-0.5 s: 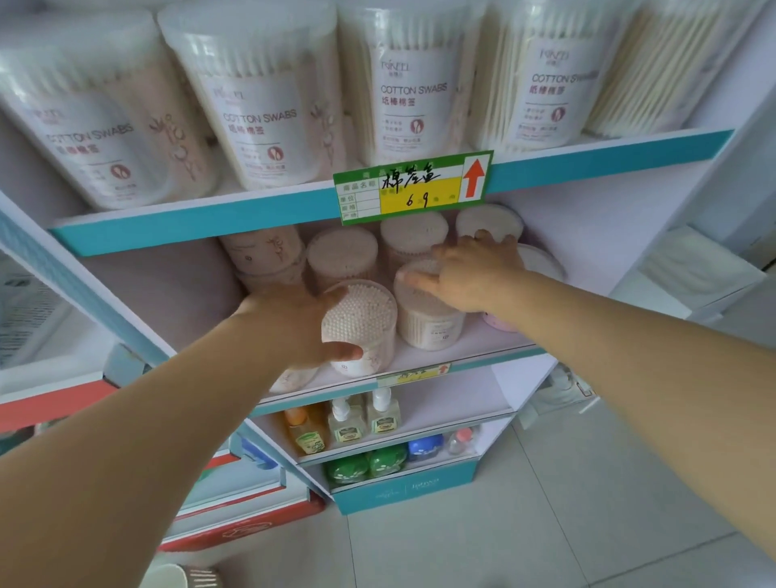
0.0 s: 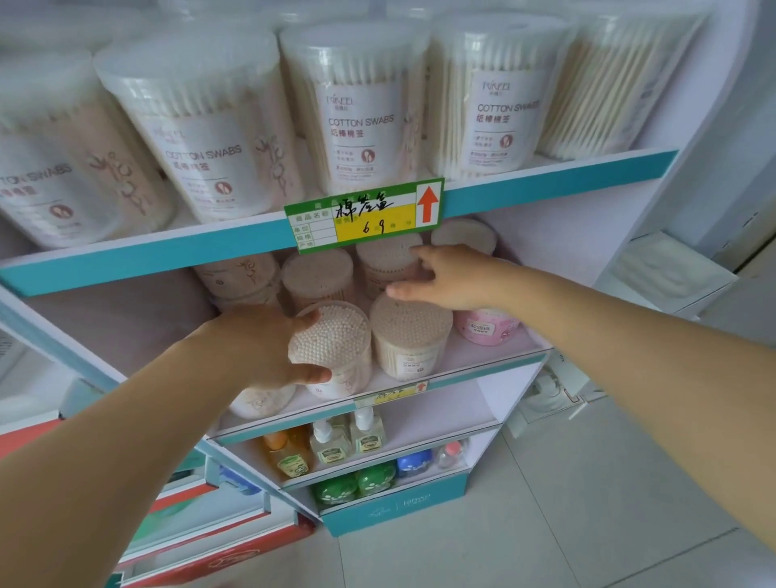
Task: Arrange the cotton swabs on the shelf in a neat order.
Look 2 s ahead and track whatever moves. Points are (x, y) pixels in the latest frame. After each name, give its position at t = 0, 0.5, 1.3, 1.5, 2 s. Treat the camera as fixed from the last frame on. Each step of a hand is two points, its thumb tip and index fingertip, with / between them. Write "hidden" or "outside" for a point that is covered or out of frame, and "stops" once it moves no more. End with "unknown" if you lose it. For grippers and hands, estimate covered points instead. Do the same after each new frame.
clear round cotton swab tub: (388, 261) (388, 261) (379, 269) (380, 278) (377, 272)
left hand: (337, 372)/(325, 302) (339, 375)/(326, 304) (314, 359)/(318, 301) (318, 357)/(325, 305) (305, 373)/(319, 324)
right hand: (383, 293)/(409, 248) (467, 317)/(479, 255) (365, 250)/(374, 231) (349, 258)/(358, 252) (359, 272)/(371, 247)

